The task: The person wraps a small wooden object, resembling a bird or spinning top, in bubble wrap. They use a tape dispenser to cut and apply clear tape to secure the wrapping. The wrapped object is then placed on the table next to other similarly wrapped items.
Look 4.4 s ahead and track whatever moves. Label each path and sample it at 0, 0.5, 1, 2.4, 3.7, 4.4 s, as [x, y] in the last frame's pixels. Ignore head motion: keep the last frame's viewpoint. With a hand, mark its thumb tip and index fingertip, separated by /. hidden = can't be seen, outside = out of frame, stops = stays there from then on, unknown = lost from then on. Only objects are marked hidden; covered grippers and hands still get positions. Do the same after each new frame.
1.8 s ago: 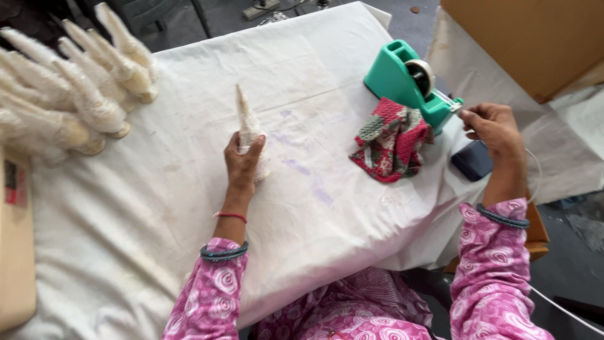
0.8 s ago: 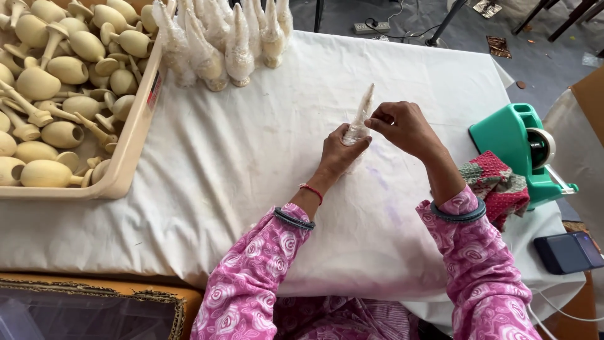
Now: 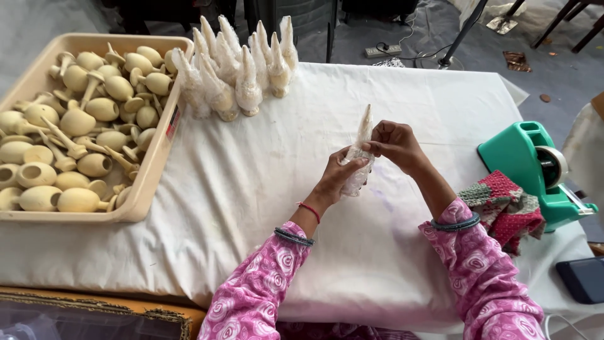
bubble-wrapped pointed wooden object: [359, 154] [349, 144] [351, 145] [361, 139] [365, 138] [354, 135]
left hand: [365, 159]/[368, 151] [354, 146]/[355, 143] [334, 132]/[358, 132] [365, 147]/[365, 137] [367, 148]/[364, 137] [359, 148]/[355, 142]
right hand: [365, 145]/[373, 142] [392, 128]/[387, 141] [344, 175]/[368, 135] [362, 159]/[378, 134] [374, 154]/[375, 146] outside

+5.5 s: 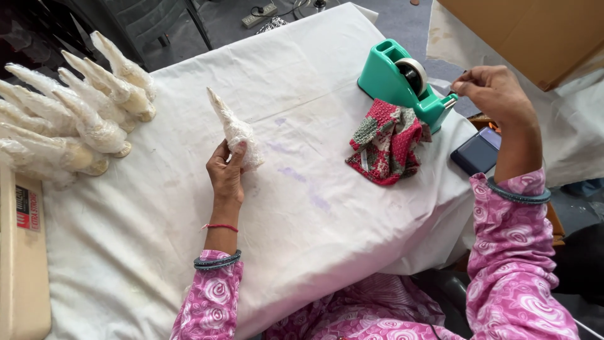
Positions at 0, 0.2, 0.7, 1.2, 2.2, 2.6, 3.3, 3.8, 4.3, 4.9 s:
bubble-wrapped pointed wooden object: [238, 135] [240, 135] [241, 128] [240, 129] [250, 128] [251, 127] stops
left hand: [244, 144]/[240, 134] [245, 143]/[241, 135] [247, 138]/[244, 131] [249, 138]/[240, 127] [246, 139]/[252, 128] [252, 140]/[254, 127] [252, 142]/[249, 129] [252, 142]/[249, 129] [255, 142]/[252, 129] [257, 142]/[254, 127]
right hand: [457, 86]/[457, 87] [468, 104]/[468, 104] [467, 106]/[469, 107] [255, 143]/[260, 139] [260, 146]/[277, 132] [392, 96]/[391, 92] [443, 85]/[442, 89] [456, 88]/[458, 87] [461, 102]/[465, 99] [291, 131]/[292, 126]

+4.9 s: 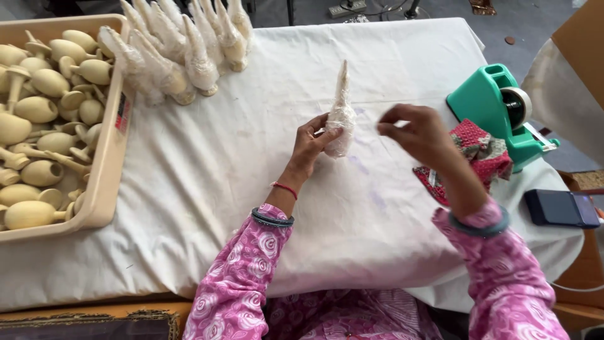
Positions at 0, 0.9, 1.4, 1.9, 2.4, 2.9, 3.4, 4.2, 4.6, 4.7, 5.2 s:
bubble-wrapped pointed wooden object: [340, 116] [341, 112] [345, 122] [356, 114] [358, 112] [350, 112] [346, 104] [372, 115] [325, 58] [300, 43] [245, 56]
left hand: [339, 129]/[337, 114] [336, 124]/[340, 113] [332, 128]/[330, 101] [339, 119]/[335, 103] [339, 129]/[346, 106] [357, 138]/[334, 105] [341, 126]/[332, 89] [341, 149]/[320, 104] [321, 141]/[317, 123] [321, 142]/[319, 125] [316, 140]/[315, 130]
right hand: [380, 129]/[381, 125] [352, 119]/[361, 126] [355, 117]/[352, 105] [349, 123]/[359, 111] [349, 120]/[358, 108] [354, 117]/[364, 97] [358, 129]/[356, 106] [367, 131]/[374, 118] [319, 77]/[328, 64] [296, 61]/[306, 49] [246, 75]/[253, 57]

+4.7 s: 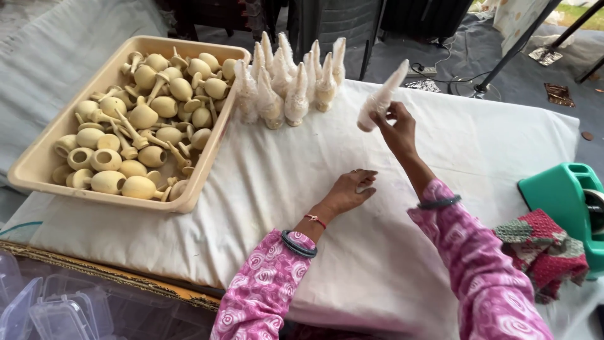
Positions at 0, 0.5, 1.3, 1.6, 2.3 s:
bubble-wrapped pointed wooden object: [379, 99] [327, 99] [319, 99] stops
right hand: [371, 113]/[382, 104] [323, 114]/[333, 100] [318, 124]/[329, 102] [318, 122]/[327, 110] [346, 143]/[353, 131]

